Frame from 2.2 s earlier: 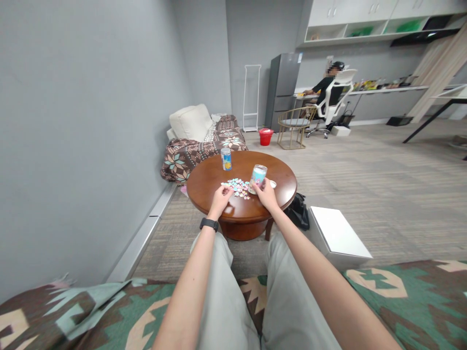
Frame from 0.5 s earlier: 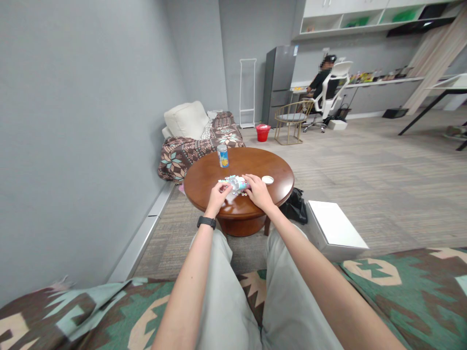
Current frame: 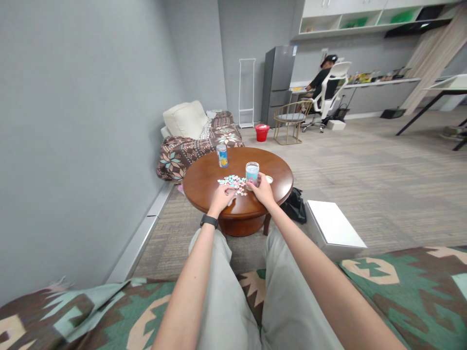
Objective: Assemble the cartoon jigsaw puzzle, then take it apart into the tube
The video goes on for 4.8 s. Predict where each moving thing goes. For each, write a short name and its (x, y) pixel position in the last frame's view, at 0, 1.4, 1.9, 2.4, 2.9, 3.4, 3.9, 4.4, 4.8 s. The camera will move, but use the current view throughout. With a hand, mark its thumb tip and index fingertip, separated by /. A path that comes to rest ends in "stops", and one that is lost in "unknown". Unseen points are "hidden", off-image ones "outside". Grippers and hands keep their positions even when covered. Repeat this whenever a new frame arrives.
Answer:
light blue and pink puzzle tube: (252, 175) (240, 181) (252, 175) stops
left hand: (234, 193)/(234, 191) (230, 185)/(224, 191) (239, 197)/(242, 194) (238, 195)/(237, 196) (237, 196)/(237, 194) (236, 195)/(238, 196) (238, 194)/(239, 191) (242, 192)/(245, 191) (242, 191)/(246, 190)
right hand: (247, 184)/(253, 174) (247, 188)/(244, 174) (249, 183)/(253, 173) (249, 183)/(253, 173) (248, 183)/(253, 173) (248, 183)/(252, 172) (258, 175)/(263, 172) (245, 194)/(240, 187) (246, 190)/(241, 189)

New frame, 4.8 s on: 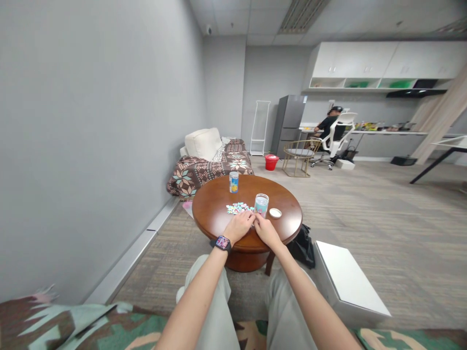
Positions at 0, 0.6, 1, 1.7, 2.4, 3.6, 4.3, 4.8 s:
light blue and pink puzzle tube: (260, 206) (260, 207) (259, 208) (248, 210) (260, 206) (260, 207) (248, 211) (261, 206)
left hand: (251, 221)/(254, 220) (251, 228)/(251, 228) (250, 226)/(247, 225) (243, 212)/(241, 213) (239, 215)/(240, 213) (248, 224)/(246, 221) (242, 212)/(239, 211) (237, 213)/(237, 211)
right hand: (254, 220)/(249, 218) (266, 202)/(263, 202) (265, 197)/(262, 193) (257, 217)/(252, 204) (257, 212)/(262, 199) (257, 213)/(261, 203) (257, 218)/(252, 204) (258, 212)/(263, 201)

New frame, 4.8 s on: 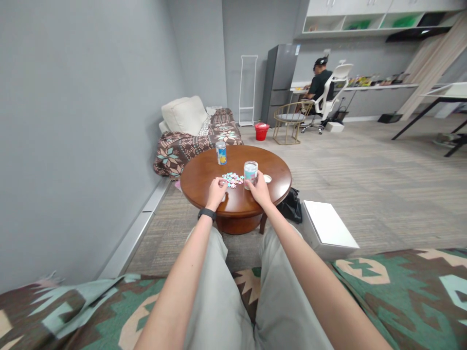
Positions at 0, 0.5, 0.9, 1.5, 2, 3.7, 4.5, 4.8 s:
light blue and pink puzzle tube: (250, 174) (251, 174) (244, 175) (238, 181) (251, 174) (239, 177) (251, 173) (252, 173)
left hand: (226, 184)/(226, 182) (235, 188)/(234, 190) (231, 181)/(232, 183) (231, 183)/(230, 184) (233, 185)/(234, 184) (224, 179)/(221, 183) (229, 189)/(231, 184) (226, 189)/(230, 184)
right hand: (248, 181)/(252, 169) (247, 181)/(251, 169) (245, 183)/(247, 170) (246, 187)/(239, 175) (249, 181)/(253, 169) (244, 185)/(242, 171) (247, 180)/(252, 170) (247, 180)/(252, 170)

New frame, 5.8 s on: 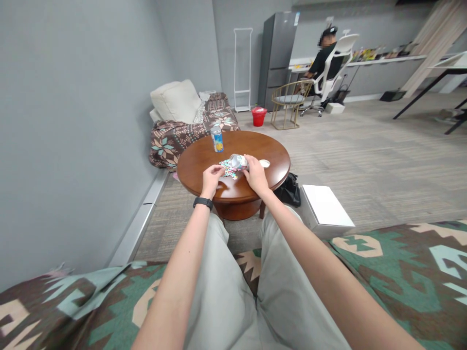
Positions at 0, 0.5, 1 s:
light blue and pink puzzle tube: (239, 162) (234, 167) (249, 159)

